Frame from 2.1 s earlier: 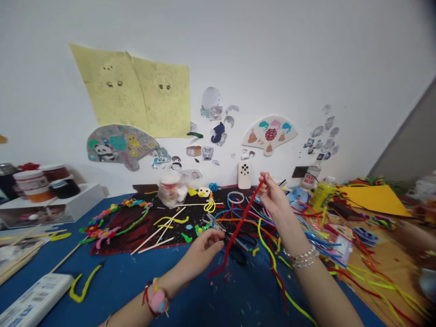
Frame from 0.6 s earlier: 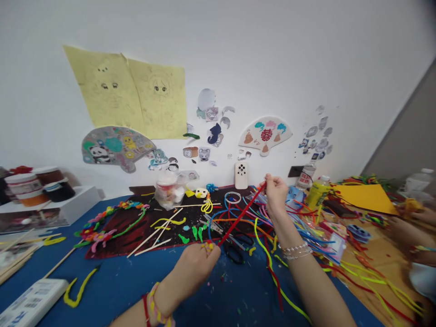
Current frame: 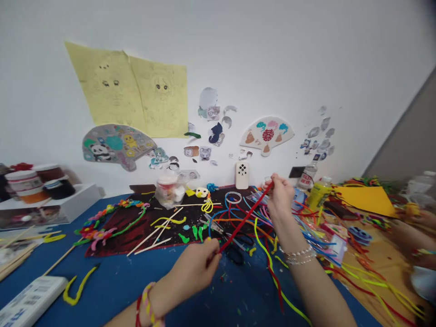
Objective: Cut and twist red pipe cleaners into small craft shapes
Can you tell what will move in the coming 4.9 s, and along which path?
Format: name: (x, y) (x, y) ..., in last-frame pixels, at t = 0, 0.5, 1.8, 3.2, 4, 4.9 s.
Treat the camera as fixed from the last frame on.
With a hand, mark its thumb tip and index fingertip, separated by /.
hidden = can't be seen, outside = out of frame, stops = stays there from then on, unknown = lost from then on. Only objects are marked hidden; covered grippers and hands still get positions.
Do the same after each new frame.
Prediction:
red pipe cleaner: (245, 219) (230, 232) (242, 218) (204, 253) (202, 261) (195, 270)
left hand: (219, 256)/(219, 263) (223, 246)/(231, 245) (220, 256)/(219, 269) (184, 213)/(180, 211) (196, 220)/(196, 222) (204, 227)/(208, 236)
right hand: (273, 173)/(273, 179) (254, 177)/(255, 184) (261, 174)/(264, 184) (222, 196)/(222, 195) (196, 222)/(198, 226) (212, 225)/(214, 228)

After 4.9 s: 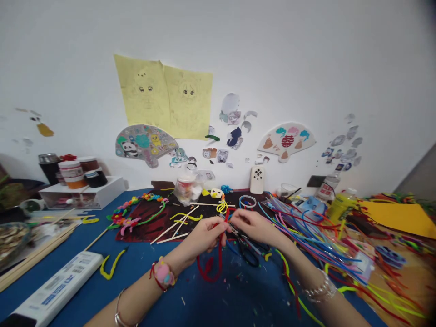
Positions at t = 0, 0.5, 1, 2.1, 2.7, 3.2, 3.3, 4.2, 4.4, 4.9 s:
red pipe cleaner: (219, 262) (197, 255) (185, 245) (191, 252) (192, 252) (213, 229) (209, 249) (217, 268) (222, 256) (227, 253)
black-handled scissors: (244, 243) (245, 239) hidden (251, 246) (251, 233) (249, 230) (252, 234) stops
left hand: (229, 223)/(231, 233) (214, 214)/(216, 223) (208, 213)/(209, 220) (216, 225)/(217, 232) (215, 224)/(217, 231) (220, 226)/(222, 233) (223, 228)/(225, 235) (223, 232)/(225, 225) (221, 224)/(228, 217) (227, 225)/(229, 225)
right hand: (234, 223)/(235, 226) (253, 252)/(255, 239) unknown

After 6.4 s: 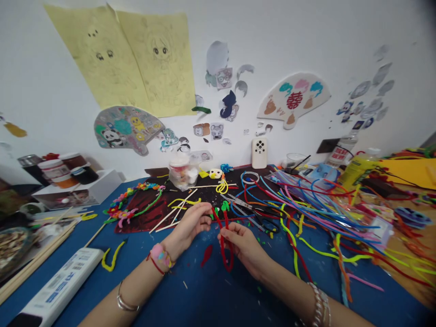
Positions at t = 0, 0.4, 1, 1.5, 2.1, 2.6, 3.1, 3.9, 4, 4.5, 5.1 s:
red pipe cleaner: (225, 247) (225, 246) (220, 242) (223, 245) (221, 248) (223, 249) (223, 249) (214, 252) stops
left hand: (213, 207)/(213, 207) (217, 209)/(220, 206) (222, 213)/(222, 211) (223, 216)/(222, 213) (225, 218)/(223, 214) (222, 216)/(223, 220) (224, 219)/(227, 221) (229, 230)/(224, 239) stops
right hand: (222, 230)/(226, 235) (222, 229)/(228, 233) (224, 225)/(226, 232) (226, 223)/(225, 233) (223, 225)/(222, 236) (220, 229)/(221, 236) (220, 230)/(221, 237) (229, 220)/(228, 223) (232, 214)/(233, 221) (226, 223)/(225, 226) (228, 223)/(226, 224)

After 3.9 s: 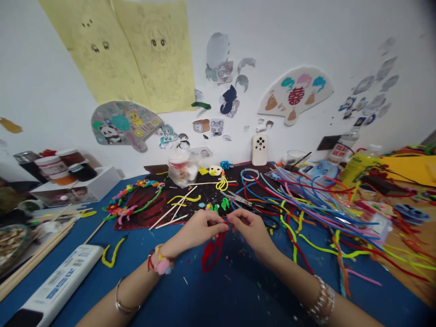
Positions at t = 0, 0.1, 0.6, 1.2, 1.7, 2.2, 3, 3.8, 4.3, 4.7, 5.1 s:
red pipe cleaner: (215, 248) (215, 248) (215, 248) (213, 249) (208, 253) (208, 254) (208, 254) (207, 254) (205, 254) (213, 242) (218, 246)
left hand: (229, 226)/(224, 235) (229, 227)/(225, 235) (228, 226)/(224, 235) (228, 225)/(224, 235) (228, 227)/(226, 235) (229, 228)/(224, 239) (231, 232)/(226, 241) (230, 232)/(224, 241) (230, 235)/(226, 243) (225, 217)/(225, 226) (226, 217)/(227, 224)
right hand: (229, 216)/(228, 220) (233, 211)/(233, 218) (227, 220)/(225, 223) (228, 219)/(226, 221) (236, 208)/(237, 215) (230, 223)/(232, 213) (231, 221)/(237, 215) (230, 225)/(234, 217) (230, 226)/(238, 221) (221, 231)/(220, 229) (221, 228)/(221, 236)

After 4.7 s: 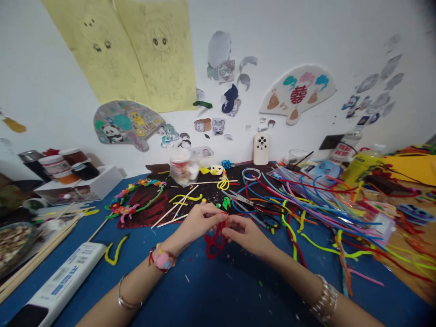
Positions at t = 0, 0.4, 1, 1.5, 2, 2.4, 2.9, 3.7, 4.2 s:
red pipe cleaner: (215, 241) (220, 245) (217, 242) (210, 224) (211, 211) (213, 212) (214, 208) (227, 227) (223, 226)
left hand: (227, 216)/(227, 225) (228, 216)/(229, 223) (226, 212)/(229, 218) (205, 193)/(210, 196) (198, 190)/(201, 190) (198, 192)/(201, 192) (198, 193)/(200, 195) (226, 236)/(218, 248) (217, 224)/(220, 226)
right hand: (222, 230)/(222, 228) (223, 227)/(223, 235) (224, 224)/(217, 234) (217, 244)/(218, 242) (225, 233)/(224, 234) (228, 231)/(227, 235) (234, 225)/(234, 231) (239, 227)/(239, 231) (242, 220)/(238, 225)

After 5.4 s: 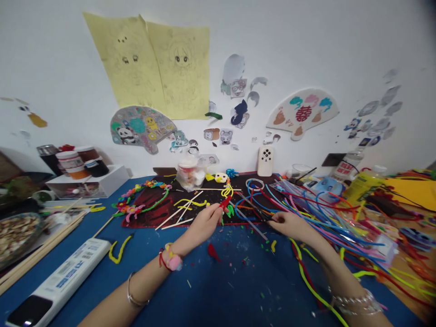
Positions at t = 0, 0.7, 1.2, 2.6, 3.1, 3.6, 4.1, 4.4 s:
red pipe cleaner: (224, 205) (211, 189) (225, 205) (241, 231) (234, 240) (248, 250) (240, 242) (230, 243)
black-handled scissors: (262, 215) (228, 235) (237, 226) (258, 211) stops
short red pipe cleaner piece: hidden hidden hidden hidden hidden (229, 271) (220, 268) (220, 268)
left hand: (224, 209)/(226, 219) (208, 198)/(214, 196) (217, 213)/(220, 217) (241, 235)/(241, 247) (231, 243)/(234, 255) (234, 270)/(229, 270) (229, 250)/(228, 265) (212, 229)/(213, 238)
right hand: (269, 222)/(275, 226) (246, 261)/(228, 277) (252, 247)/(233, 255) (245, 227)/(237, 225) (238, 235)/(237, 243) (255, 219)/(251, 221) (254, 221)/(250, 222) (243, 235)/(237, 233)

